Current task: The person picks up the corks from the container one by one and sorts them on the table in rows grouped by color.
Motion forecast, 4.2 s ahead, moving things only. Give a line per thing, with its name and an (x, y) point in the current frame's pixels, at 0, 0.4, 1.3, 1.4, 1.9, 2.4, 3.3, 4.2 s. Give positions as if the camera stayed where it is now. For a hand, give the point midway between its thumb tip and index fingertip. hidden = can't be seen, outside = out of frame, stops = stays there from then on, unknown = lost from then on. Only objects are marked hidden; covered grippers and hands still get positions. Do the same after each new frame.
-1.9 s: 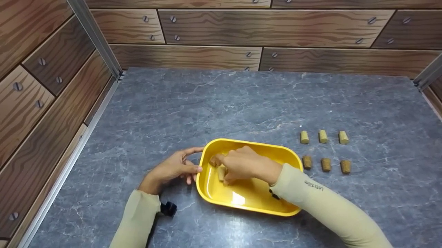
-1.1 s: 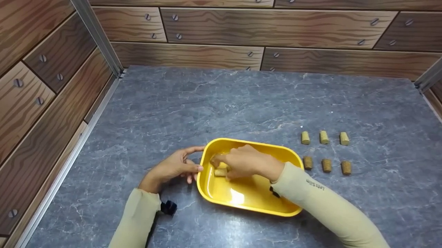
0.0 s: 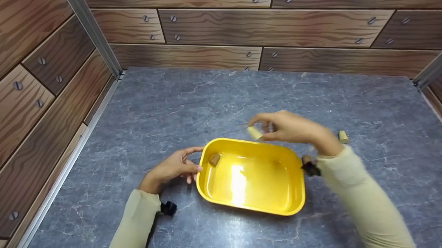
light beige cork: (254, 132) (298, 123) (356, 132) (358, 134) (358, 138) (362, 138) hidden (364, 139)
right hand: (259, 138) (300, 127) (356, 135) (357, 136) (360, 141) (363, 140) (328, 121) (263, 118)

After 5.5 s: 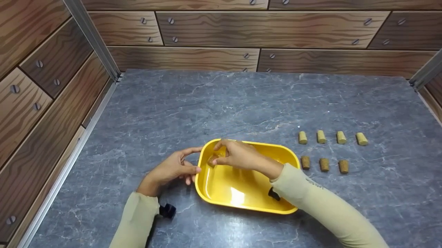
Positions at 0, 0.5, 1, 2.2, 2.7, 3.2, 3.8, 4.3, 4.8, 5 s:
dark brown cork: (212, 161) (212, 160) (212, 160) (214, 166) (216, 166) (217, 166) (214, 156) (233, 137) (281, 121) (303, 120)
right hand: (220, 159) (221, 166) (219, 168) (223, 169) (223, 169) (219, 168) (221, 159) (240, 143) (286, 129) (307, 128)

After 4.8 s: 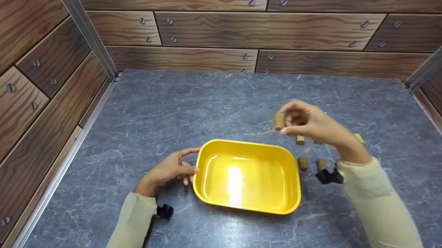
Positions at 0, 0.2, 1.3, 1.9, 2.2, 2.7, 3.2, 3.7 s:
dark brown cork: (279, 122) (301, 121) (353, 150) (363, 166) (363, 167) (364, 167) (367, 168) (370, 169)
left hand: (209, 162) (208, 162) (208, 162) (208, 162) (208, 162) (208, 162) (207, 161) (200, 154)
right hand: (284, 129) (304, 128) (356, 152) (364, 168) (365, 170) (366, 171) (365, 168) (373, 172)

